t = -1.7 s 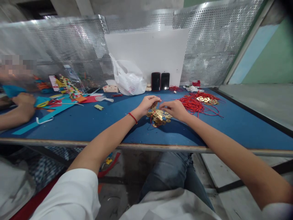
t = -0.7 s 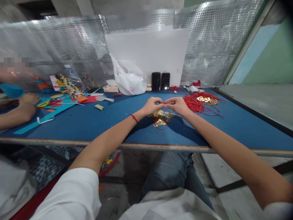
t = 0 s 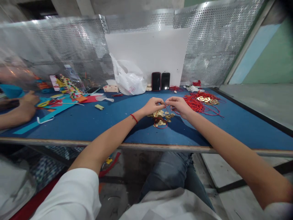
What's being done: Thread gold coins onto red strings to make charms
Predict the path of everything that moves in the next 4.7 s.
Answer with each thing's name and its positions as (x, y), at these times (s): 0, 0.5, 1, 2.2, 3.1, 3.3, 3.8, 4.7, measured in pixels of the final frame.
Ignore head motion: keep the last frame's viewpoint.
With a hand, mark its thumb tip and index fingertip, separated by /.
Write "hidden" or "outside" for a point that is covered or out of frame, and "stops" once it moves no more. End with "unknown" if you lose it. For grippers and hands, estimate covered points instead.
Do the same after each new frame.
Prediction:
gold coin charm on red string: (161, 111) (160, 113) (158, 111) (159, 114) (158, 113) (158, 112) (164, 104) (162, 105)
left hand: (166, 106)/(165, 108) (167, 107)/(165, 108) (164, 104)/(162, 106) (166, 106)/(165, 106) (166, 107)/(165, 108) (165, 106)/(165, 108) (164, 105)/(163, 110) (164, 101)/(163, 103)
right hand: (165, 102)/(167, 103) (165, 100)/(169, 101) (163, 105)/(161, 102) (169, 100)/(166, 102) (166, 104)/(163, 105) (166, 105)/(166, 107) (171, 98)/(173, 101) (164, 103)/(166, 105)

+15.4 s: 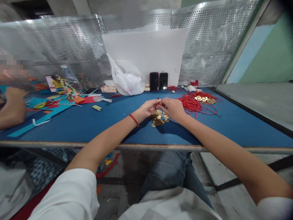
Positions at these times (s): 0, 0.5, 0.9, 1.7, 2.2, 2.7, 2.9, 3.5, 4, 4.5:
left hand: (161, 100)/(160, 101) (161, 102)/(160, 100) (162, 103)/(161, 101) (161, 103)/(161, 101) (163, 106)/(162, 105) (162, 105)/(162, 107) (163, 104)/(162, 106) (162, 102)/(162, 104) (160, 100)/(160, 100) (161, 101)/(160, 102)
right hand: (159, 105)/(161, 106) (163, 104)/(162, 104) (163, 103)/(163, 106) (161, 104)/(163, 105) (161, 106)/(163, 107) (162, 106)/(163, 107) (162, 106)/(163, 107) (162, 102)/(163, 105) (164, 100)/(165, 101) (161, 103)/(162, 104)

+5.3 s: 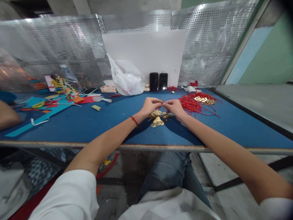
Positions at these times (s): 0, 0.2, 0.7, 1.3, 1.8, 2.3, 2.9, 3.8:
right hand: (162, 105)/(163, 107) (162, 104)/(162, 106) (163, 104)/(163, 107) (161, 102)/(163, 105) (165, 100)/(165, 101) (159, 105)/(160, 106) stops

